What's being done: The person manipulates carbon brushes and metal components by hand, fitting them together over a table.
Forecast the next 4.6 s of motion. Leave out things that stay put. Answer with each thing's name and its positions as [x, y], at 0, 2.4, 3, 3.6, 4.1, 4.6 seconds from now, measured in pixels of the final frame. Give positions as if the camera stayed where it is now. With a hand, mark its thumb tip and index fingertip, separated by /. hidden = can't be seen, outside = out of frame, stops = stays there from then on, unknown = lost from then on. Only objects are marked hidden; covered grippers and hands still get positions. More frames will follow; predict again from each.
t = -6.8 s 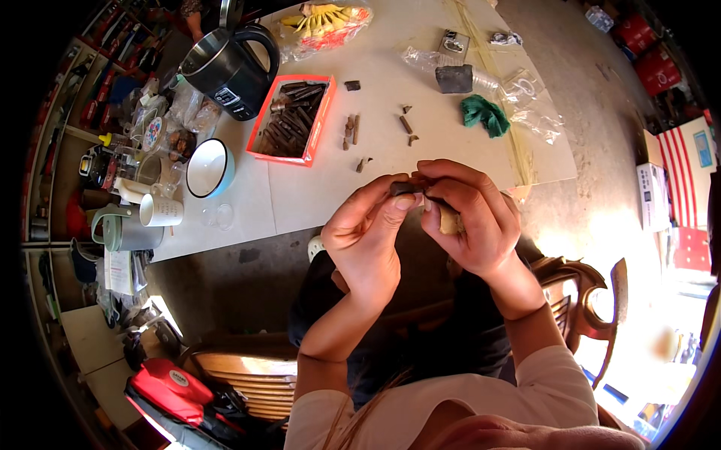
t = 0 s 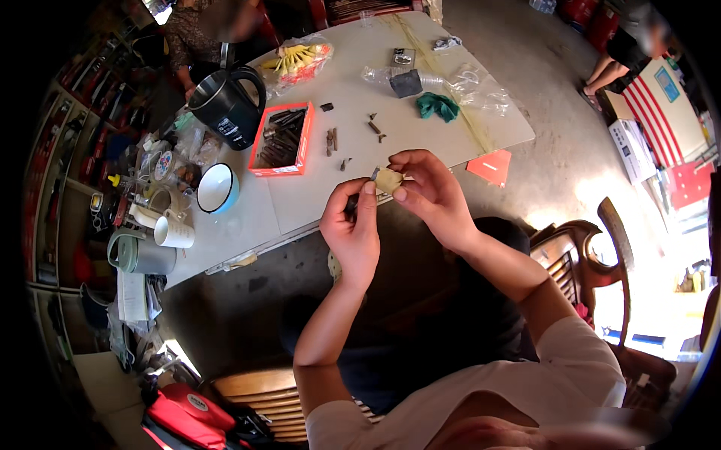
small piece of sandpaper, grey with tan back: [388, 180] [392, 125] [391, 140] hidden hidden hidden
small dark metal rod: [354, 202] [349, 163] [352, 150] hidden hidden hidden
left hand: [370, 185]/[371, 184] [344, 153]/[351, 148] [349, 151]/[356, 145] [390, 246]/[389, 241] [406, 284]/[405, 281] [418, 295]/[408, 291]
right hand: [401, 192]/[399, 163] [396, 122]/[392, 124] [390, 146]/[388, 138] [417, 231]/[418, 230] [406, 282]/[406, 275] [400, 270]/[397, 263]

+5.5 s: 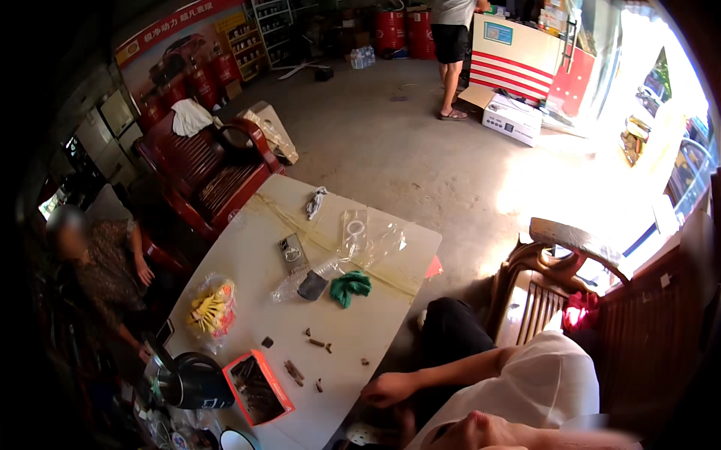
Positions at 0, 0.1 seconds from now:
left hand: [412, 401]/[406, 401] [397, 401]/[392, 400]

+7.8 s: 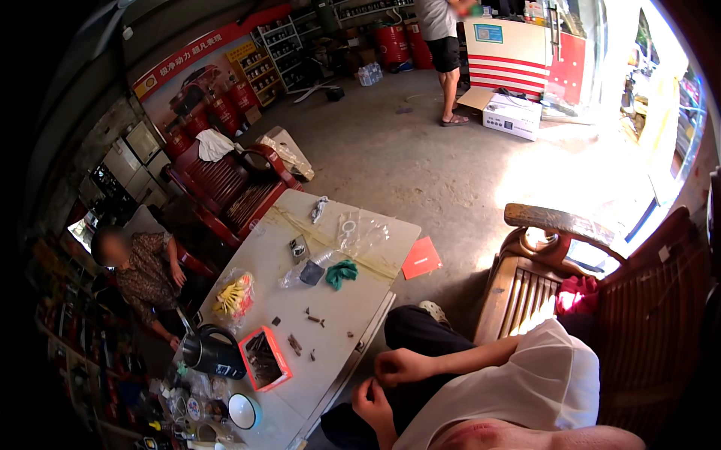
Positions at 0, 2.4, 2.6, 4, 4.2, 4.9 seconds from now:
small piece of sandpaper, grey with tan back: hidden [389, 386] [392, 385] [377, 382] [373, 380] [342, 315]
left hand: [374, 381]/[373, 379] [381, 392]/[382, 394] [380, 390]/[382, 392] [369, 386]/[366, 387] [363, 384]/[363, 384] [341, 366]/[336, 353]
right hand: [381, 378]/[382, 374] [387, 389]/[388, 386] [386, 385]/[384, 383] [368, 369]/[369, 372] [371, 359]/[364, 356] [345, 320]/[353, 327]

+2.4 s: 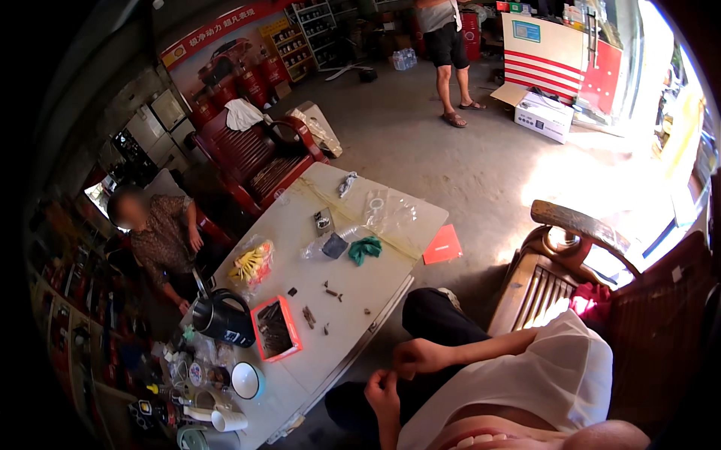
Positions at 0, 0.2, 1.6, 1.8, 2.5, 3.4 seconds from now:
small piece of sandpaper, grey with tan back: [403, 368] [406, 367] [395, 361] [391, 359] [368, 289] [330, 264]
small dark metal rod: hidden hidden hidden hidden [355, 344] [319, 276]
left hand: [393, 373]/[393, 376] [393, 371]/[394, 374] [386, 364]/[383, 365] [381, 362]/[380, 362] [358, 342]/[355, 328] [310, 277]/[315, 270]
right hand: [401, 370]/[402, 368] [400, 366]/[399, 364] [388, 347]/[388, 350] [393, 336]/[386, 332] [370, 295]/[377, 302] [327, 274]/[327, 274]

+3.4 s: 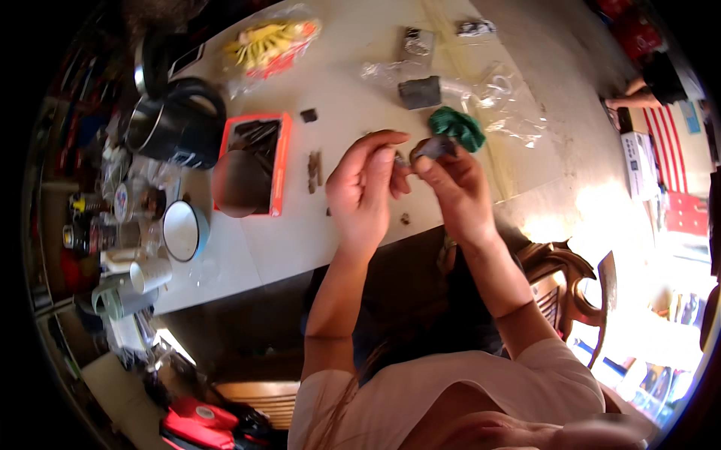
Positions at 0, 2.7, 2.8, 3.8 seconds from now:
left hand: [381, 151]/[396, 141] [402, 156]/[400, 136] stops
right hand: [417, 167]/[413, 161] [417, 158]/[417, 144] [418, 159]/[418, 145] [424, 161]/[425, 144]

